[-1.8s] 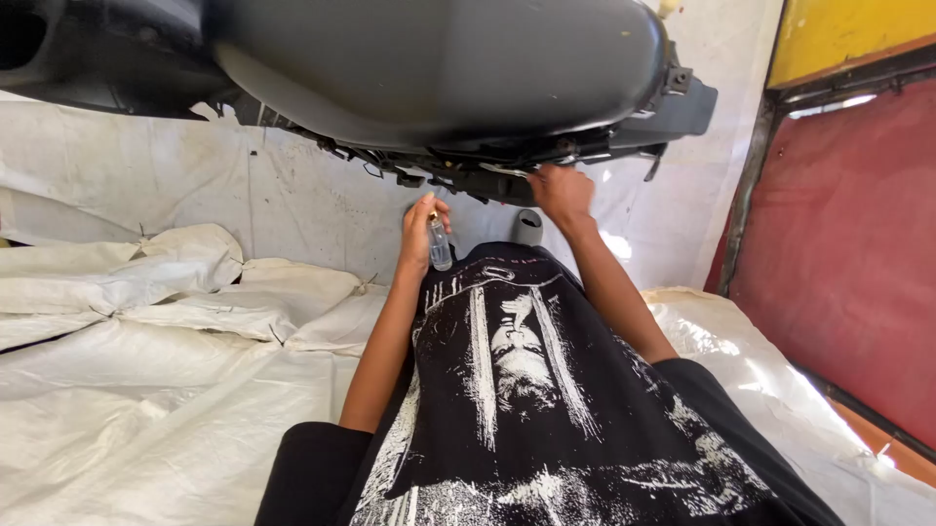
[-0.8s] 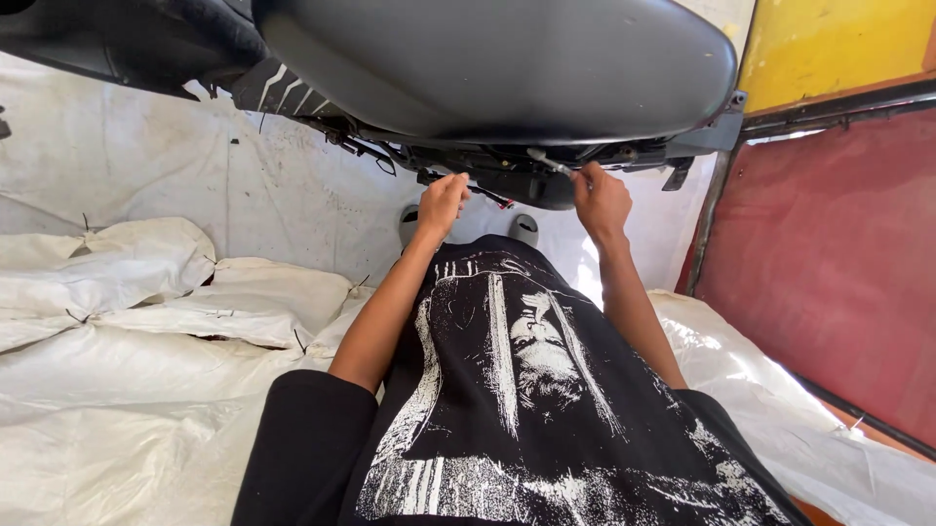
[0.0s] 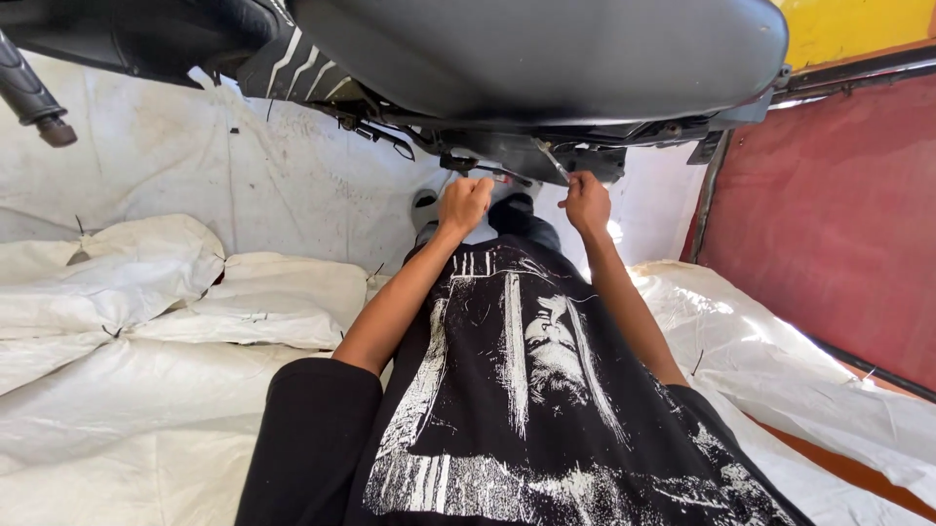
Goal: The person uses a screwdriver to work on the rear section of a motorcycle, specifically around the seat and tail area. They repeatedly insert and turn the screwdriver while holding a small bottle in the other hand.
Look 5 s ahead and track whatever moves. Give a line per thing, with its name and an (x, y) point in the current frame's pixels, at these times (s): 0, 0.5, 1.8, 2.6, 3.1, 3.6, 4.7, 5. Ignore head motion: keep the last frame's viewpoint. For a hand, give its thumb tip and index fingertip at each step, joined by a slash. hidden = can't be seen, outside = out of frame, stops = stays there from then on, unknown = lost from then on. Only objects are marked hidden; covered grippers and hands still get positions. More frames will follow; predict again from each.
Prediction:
small clear spray bottle: hidden hidden hidden (452, 205) (478, 211) (477, 218) (467, 226) (467, 226)
slim grey toothbrush-like tool: (557, 164) (533, 156) (546, 156) (576, 157) (559, 163) (576, 167) (533, 165) (545, 160)
left hand: (493, 185)/(484, 211) (481, 203)/(470, 225) (478, 204)/(469, 218) (469, 175)/(463, 197) (499, 177)/(492, 197) (501, 183)/(492, 203) (491, 194)/(481, 215) (487, 194)/(479, 215)
right hand: (574, 181)/(568, 182) (544, 172)/(548, 174) (556, 176)/(556, 180) (581, 179)/(575, 181) (568, 183)/(564, 188) (586, 187)/(581, 189) (541, 184)/(540, 188) (549, 184)/(545, 188)

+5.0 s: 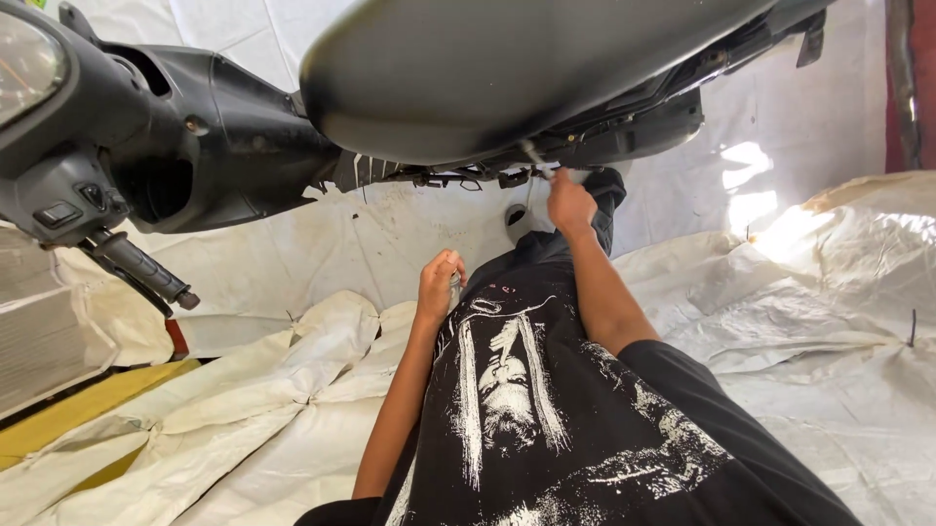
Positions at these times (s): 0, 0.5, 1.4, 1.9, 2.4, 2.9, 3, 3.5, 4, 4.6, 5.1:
slim grey toothbrush-like tool: (540, 162) (555, 160) (557, 161) (552, 159) (536, 169) (523, 171) (527, 166) (536, 161) (542, 166) (552, 178) (563, 155)
right hand: (555, 181)/(559, 185) (563, 180)/(567, 183) (577, 170)/(584, 171) (565, 161)/(571, 161) (554, 172)/(556, 168) (542, 175)/(543, 167) (542, 170)/(546, 162) (545, 165)/(546, 159) (560, 169)/(559, 161) (576, 175)/(576, 168) (590, 161)/(590, 165)

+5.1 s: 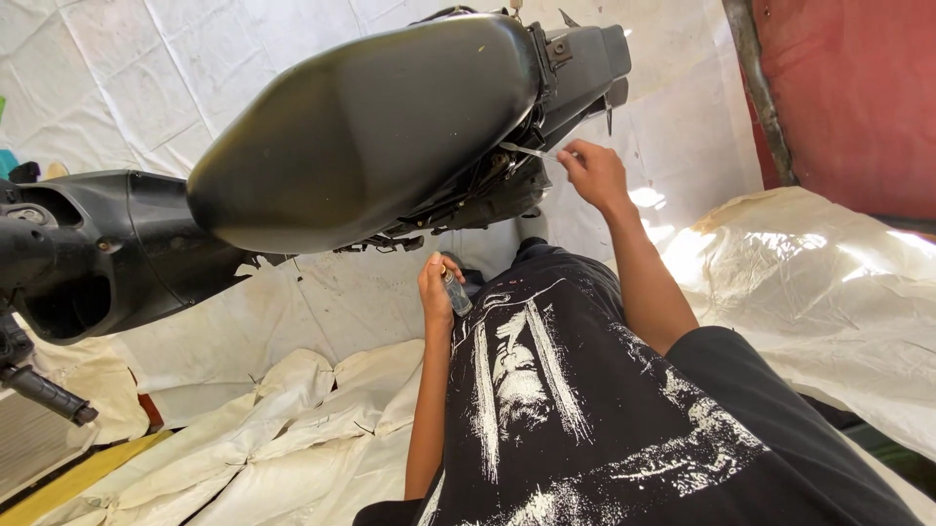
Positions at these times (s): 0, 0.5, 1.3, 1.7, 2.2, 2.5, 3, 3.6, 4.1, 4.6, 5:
slim grey toothbrush-like tool: (532, 152) (558, 149) (532, 170) (559, 146) (559, 154) (560, 151) (551, 156) (546, 157) (539, 159) (551, 168) (549, 181)
left hand: (435, 253)/(453, 266) (438, 251)/(455, 265) (440, 249)/(457, 264) (441, 252)/(458, 266) (443, 251)/(459, 265) (440, 252)/(457, 265) (441, 248)/(460, 262) (440, 249)/(458, 263) (442, 246)/(461, 260) (451, 239)/(466, 255) (462, 233)/(474, 252)
right hand: (560, 155)/(560, 159) (581, 168)/(584, 178) (544, 190)/(551, 196) (569, 177)/(569, 183) (571, 184)/(571, 193) (572, 180)/(566, 191) (566, 184)/(559, 193) (563, 183)/(555, 194) (557, 179)/(551, 191) (570, 190)/(567, 203) (564, 198)/(567, 209)

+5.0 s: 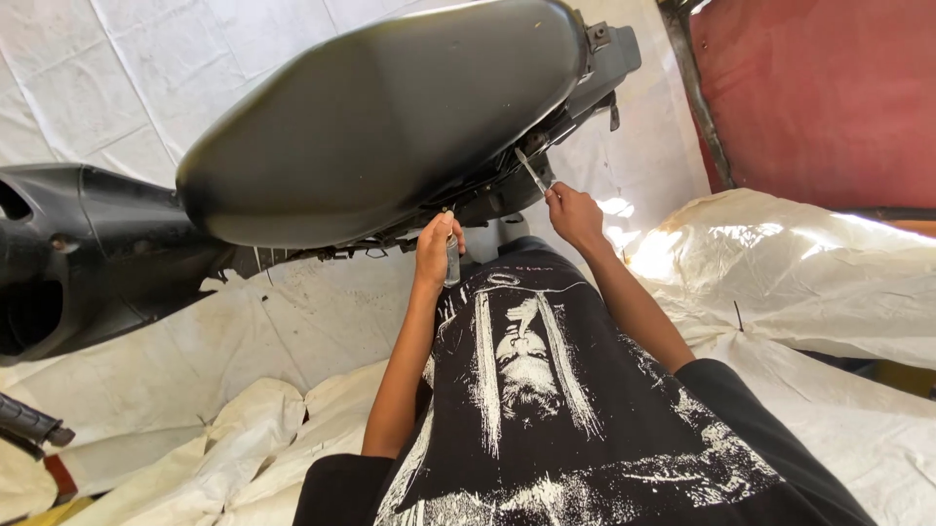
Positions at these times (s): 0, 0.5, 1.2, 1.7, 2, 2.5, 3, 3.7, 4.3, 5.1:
slim grey toothbrush-like tool: (534, 174) (554, 161) (556, 158) (542, 162) (543, 158) (544, 161) (554, 156) (544, 161) (551, 155) (541, 165)
right hand: (548, 190)/(549, 202) (568, 173)/(567, 184) (578, 170)/(579, 179) (568, 172)/(568, 182) (570, 169)/(569, 178) (567, 175)/(565, 185) (572, 171)/(570, 179) (561, 175)/(558, 184) (569, 169)/(567, 178) (560, 175)/(561, 179)

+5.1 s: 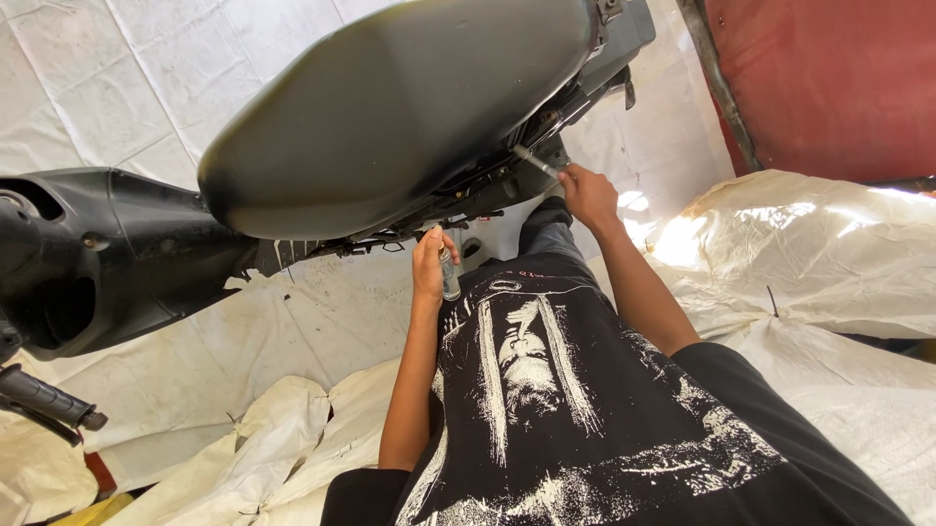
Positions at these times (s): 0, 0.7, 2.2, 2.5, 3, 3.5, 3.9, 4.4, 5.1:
slim grey toothbrush-like tool: (541, 165) (523, 181) (511, 168) (515, 166) (518, 158) (508, 167) (500, 152) (472, 160) (472, 170)
right hand: (560, 174)/(561, 179) (536, 195)/(542, 204) (533, 168)/(544, 167) (533, 162)/(542, 161) (539, 154)/(544, 154) (528, 162)/(535, 161) (517, 150)/(526, 155) (495, 158)/(507, 161) (493, 175)/(503, 179)

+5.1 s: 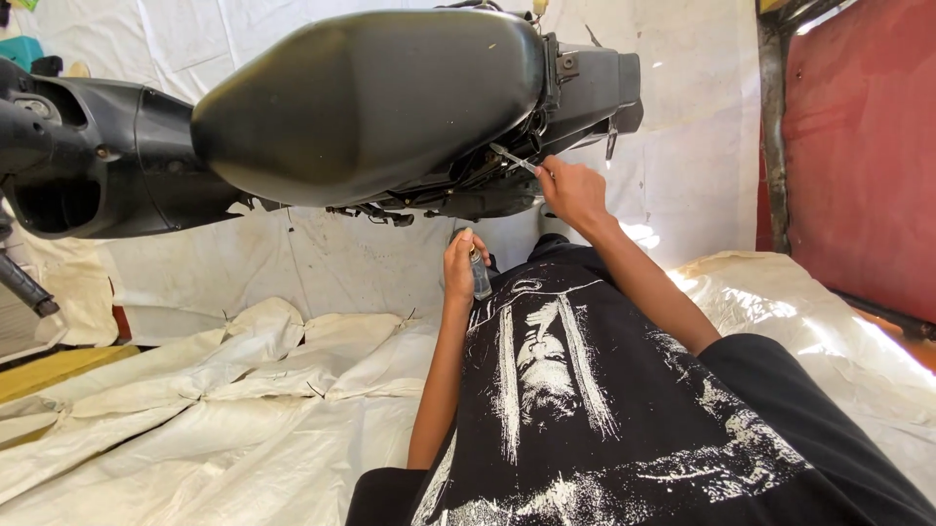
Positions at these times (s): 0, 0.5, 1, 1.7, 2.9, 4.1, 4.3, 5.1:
slim grey toothbrush-like tool: (518, 161) (522, 160) (519, 158) (504, 180) (525, 173) (540, 139) (551, 129) (527, 147)
right hand: (539, 170)/(548, 176) (542, 168)/(553, 176) (540, 171)/(551, 182) (527, 188)/(540, 196) (553, 181)/(564, 192) (557, 138)/(563, 143) (570, 126)/(581, 129) (550, 155)/(559, 165)

